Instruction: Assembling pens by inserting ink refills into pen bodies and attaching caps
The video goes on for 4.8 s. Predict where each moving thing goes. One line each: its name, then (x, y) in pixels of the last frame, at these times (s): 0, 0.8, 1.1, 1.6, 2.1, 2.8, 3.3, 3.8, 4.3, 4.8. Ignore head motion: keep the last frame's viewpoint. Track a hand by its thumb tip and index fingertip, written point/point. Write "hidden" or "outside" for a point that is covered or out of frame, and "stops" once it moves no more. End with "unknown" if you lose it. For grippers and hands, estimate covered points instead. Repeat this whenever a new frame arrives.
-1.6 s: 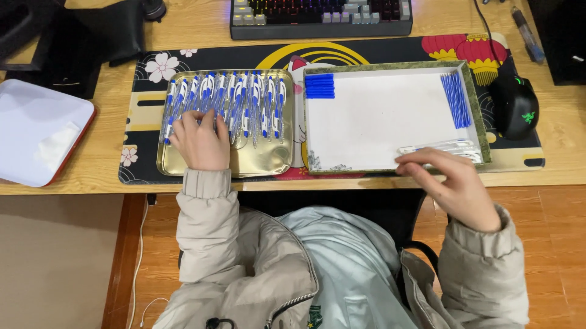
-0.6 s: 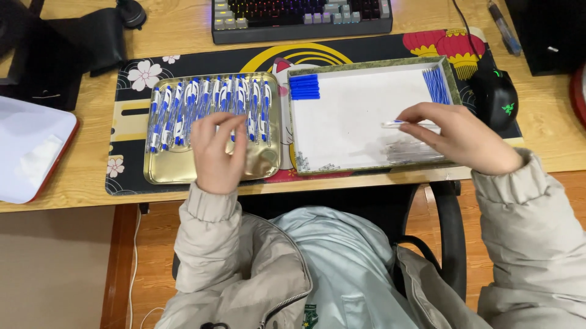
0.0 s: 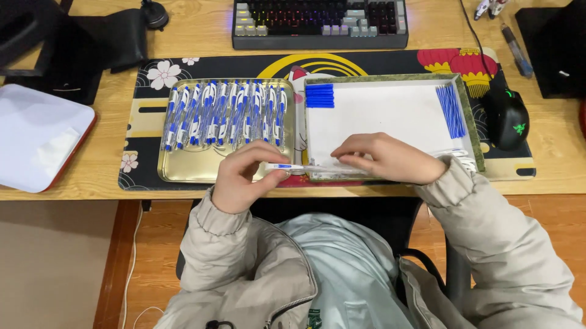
clear pen barrel with white clip: (307, 168) (294, 165) (293, 164) (280, 165) (309, 169) (311, 171) (307, 165) stops
left hand: (288, 171)/(287, 161) (280, 161)/(281, 152) (278, 159)/(280, 151) (291, 171)/(285, 159) (323, 167)/(326, 156) (327, 169)/(330, 159) (323, 165)/(322, 155) stops
right hand: (340, 156)/(332, 157) (327, 170)/(321, 172) (330, 169)/(326, 168) (355, 148)/(359, 147) (334, 171)/(332, 169) (335, 160)/(330, 140) (428, 118)/(444, 125) (449, 118)/(449, 117) (443, 119)/(447, 119) (438, 111)/(444, 117)

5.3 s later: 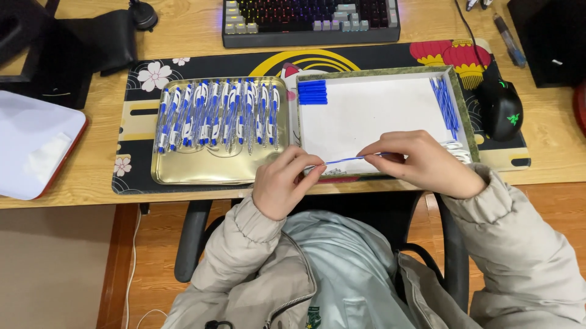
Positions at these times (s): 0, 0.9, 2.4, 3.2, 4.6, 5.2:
clear pen barrel with white clip: (304, 171) (302, 168) (294, 163) (307, 181) (325, 194) (326, 191)
thin blue ink refill: (353, 158) (324, 161) hidden hidden hidden hidden
blue pen cap: hidden (312, 102) (325, 125) (336, 173) (349, 189) (346, 187)
left hand: (321, 167)/(321, 163) (319, 167)/(320, 155) (309, 161)/(311, 151) (329, 177)/(331, 171) (347, 192)/(348, 185) (345, 192)/(347, 184)
right hand: (368, 158)/(359, 158) (328, 158)/(323, 149) (330, 129)/(326, 123) (347, 172)/(339, 168) (354, 193)/(353, 190) (353, 193)/(348, 189)

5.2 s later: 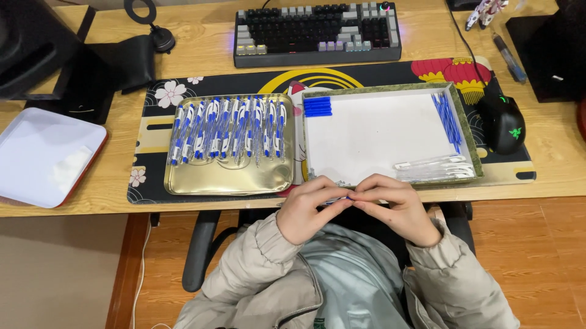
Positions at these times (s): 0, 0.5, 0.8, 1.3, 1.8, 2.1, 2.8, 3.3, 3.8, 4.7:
clear pen barrel with white clip: (330, 201) (330, 200) (330, 199) (330, 199) (331, 200) (331, 200) (329, 201) (329, 201) (311, 191) (302, 183)
blue pen cap: (348, 196) (349, 195) (349, 195) (349, 196) (349, 196) (349, 197) (348, 197) (348, 197) (339, 187) (322, 167)
left hand: (348, 202)/(350, 194) (348, 200)/(352, 193) (348, 200)/(350, 192) (348, 200)/(352, 193) (348, 200)/(351, 195) (348, 201)/(351, 196) (348, 202)/(351, 196) (348, 202)/(349, 195) (331, 185)/(338, 176) (319, 178)/(320, 154)
right hand: (356, 203)/(351, 198) (356, 203)/(351, 197) (356, 203)/(351, 197) (356, 203)/(349, 198) (356, 202)/(350, 197) (356, 204)/(348, 198) (355, 204)/(348, 199) (355, 206)/(348, 200) (364, 193)/(352, 187) (360, 196)/(345, 191)

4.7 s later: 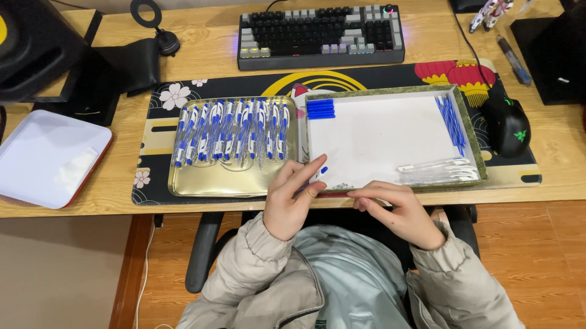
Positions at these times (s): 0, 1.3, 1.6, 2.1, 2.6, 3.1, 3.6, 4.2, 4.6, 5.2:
clear pen barrel with white clip: (304, 186) (293, 181) (254, 165) (215, 145) (216, 132) (221, 129) (223, 127) (227, 130) stops
blue pen cap: (324, 170) (306, 164) (266, 146) (220, 123) (216, 109) hidden hidden hidden hidden hidden
left hand: (321, 181)/(322, 157) (310, 174)/(298, 148) (263, 155)/(263, 143) (215, 142)/(216, 130) (223, 136)/(209, 117) (220, 133)/(213, 136) (221, 133)/(220, 128) (234, 143)/(233, 137) (241, 144)/(241, 140) (245, 143)/(244, 139)
right hand: (362, 199)/(347, 194) (360, 201)/(346, 198) (360, 200)/(345, 198) (359, 201)/(346, 196) (359, 200)/(346, 196) (360, 200)/(344, 195) (360, 200)/(345, 196) (360, 200)/(345, 196) (360, 200)/(344, 195) (396, 171)/(385, 161)

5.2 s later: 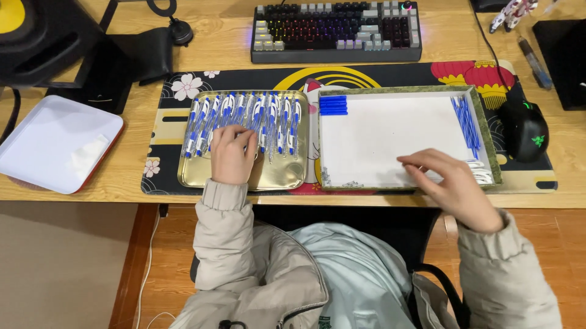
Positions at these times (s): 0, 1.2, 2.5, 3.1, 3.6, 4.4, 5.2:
clear pen barrel with white clip: hidden (441, 165) (345, 176) (281, 167) (294, 157) (301, 161) (300, 158)
left hand: (255, 136)/(254, 132) (256, 135)/(256, 129) (332, 182)/(334, 171) (283, 153)/(287, 153) (303, 160)/(298, 152) (311, 163)/(308, 157) (309, 161)/(305, 156)
right hand: (409, 171)/(398, 161) (435, 167)/(430, 166) (366, 161)/(354, 163) (329, 178)/(326, 172) (395, 140)/(399, 134) (339, 170)/(333, 163) (331, 181)/(329, 166)

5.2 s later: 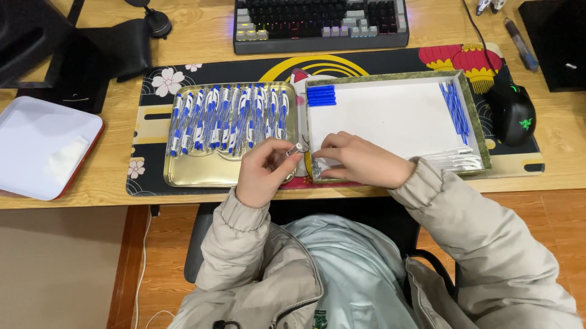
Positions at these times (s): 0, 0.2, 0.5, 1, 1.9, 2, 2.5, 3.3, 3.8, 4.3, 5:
clear pen barrel with white clip: (289, 153) (289, 153) (289, 153) (292, 154) (303, 164) (304, 164) (304, 164) (303, 164) (302, 162) (302, 163) (302, 169)
thin blue ink refill: hidden hidden hidden hidden hidden hidden hidden hidden hidden (433, 109) (395, 120)
left hand: (299, 155)/(295, 150) (299, 156)/(295, 151) (300, 156)/(296, 151) (302, 157)/(297, 151) (315, 162)/(319, 150) (315, 164)/(321, 150) (315, 164)/(322, 151) (316, 166)/(317, 153) (316, 164)/(317, 152) (316, 166)/(315, 153) (322, 166)/(326, 154)
right hand: (323, 174)/(320, 159) (321, 175)/(318, 160) (319, 174)/(317, 160) (321, 167)/(320, 156) (336, 154)/(327, 149) (336, 154)/(326, 150) (335, 151)/(324, 148) (448, 110)/(465, 122) (463, 112)/(463, 122) (439, 114)/(444, 122) (410, 121)/(404, 113)

